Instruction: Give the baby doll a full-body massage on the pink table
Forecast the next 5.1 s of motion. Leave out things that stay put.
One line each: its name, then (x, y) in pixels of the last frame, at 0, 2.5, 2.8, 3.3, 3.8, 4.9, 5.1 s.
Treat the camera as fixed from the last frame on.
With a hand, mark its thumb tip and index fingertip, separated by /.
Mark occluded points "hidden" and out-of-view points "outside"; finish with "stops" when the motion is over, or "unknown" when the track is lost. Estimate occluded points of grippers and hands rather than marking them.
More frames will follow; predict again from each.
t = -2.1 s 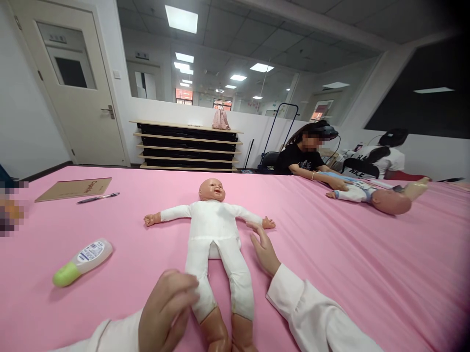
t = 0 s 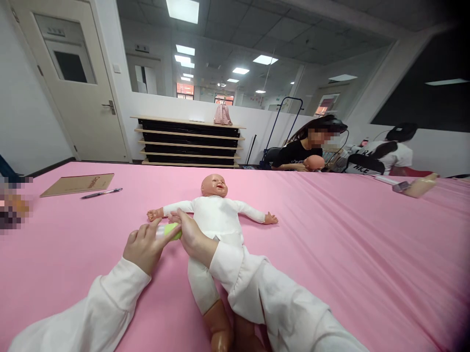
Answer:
lotion bottle with green cap: (164, 233) (150, 232) stops
left hand: (162, 241)/(168, 226) (218, 175)/(214, 171) (213, 178)/(212, 173) (208, 176)/(210, 172) stops
right hand: (174, 212)/(164, 216) (218, 176)/(215, 174) stops

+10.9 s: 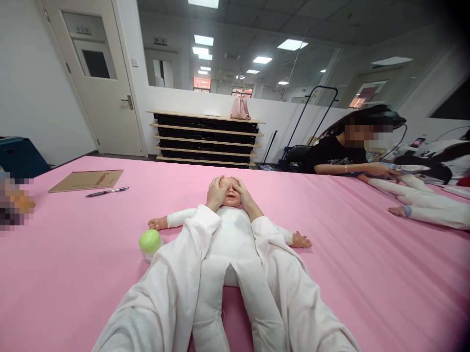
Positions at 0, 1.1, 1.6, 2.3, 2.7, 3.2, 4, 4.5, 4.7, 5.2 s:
left hand: (226, 183)/(224, 176) (220, 183)/(224, 176) (217, 185)/(219, 177) (229, 196)/(220, 181) (233, 202)/(219, 182) (229, 197)/(220, 182) (234, 202)/(220, 182) (232, 200)/(220, 182) (234, 202)/(220, 182) (234, 204)/(220, 182)
right hand: (233, 184)/(231, 178) (237, 184)/(231, 178) (240, 182)/(236, 178) (236, 199)/(240, 185) (235, 200)/(241, 185) (238, 198)/(240, 185) (235, 200)/(240, 185) (237, 198)/(240, 185) (234, 200)/(240, 185) (234, 201)/(240, 185)

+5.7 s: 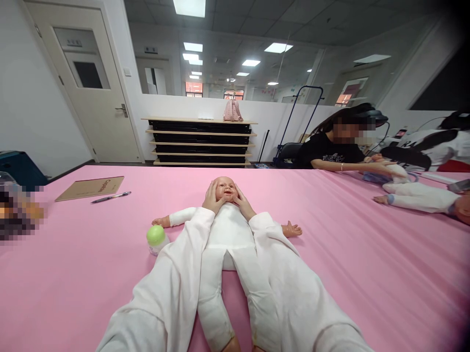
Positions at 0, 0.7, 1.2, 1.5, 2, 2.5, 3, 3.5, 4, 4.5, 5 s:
lotion bottle with green cap: (157, 240) (157, 240) (157, 240) (157, 240) (157, 240) (157, 240) (157, 240) (157, 240) (157, 240) (156, 237) (184, 242)
left hand: (227, 197)/(216, 182) (227, 196)/(216, 182) (223, 194)/(217, 182) (229, 200)/(216, 182) (228, 200)/(216, 182) (228, 198)/(216, 182) (219, 191)/(216, 182) (213, 202)/(212, 194) (188, 248)/(193, 237) (170, 239)/(147, 222) (200, 243)/(202, 236)
right hand: (232, 194)/(234, 183) (231, 194)/(234, 183) (234, 192)/(234, 183) (229, 197)/(234, 183) (229, 196)/(235, 183) (229, 196)/(235, 183) (236, 191)/(235, 184) (239, 201)/(237, 193) (239, 222)/(233, 211) (199, 227)/(186, 228) (210, 224)/(181, 230)

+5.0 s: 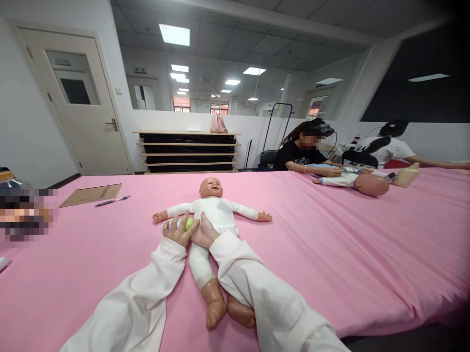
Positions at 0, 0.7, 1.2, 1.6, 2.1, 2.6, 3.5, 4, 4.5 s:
lotion bottle with green cap: (181, 226) (163, 224) stops
left hand: (194, 225)/(196, 220) (190, 227)/(179, 208) (233, 245)/(227, 212) (237, 246)/(232, 213) (213, 204)/(216, 194) (221, 212)/(221, 199) (216, 216)/(218, 213) (223, 223)/(230, 219) (221, 216)/(226, 215)

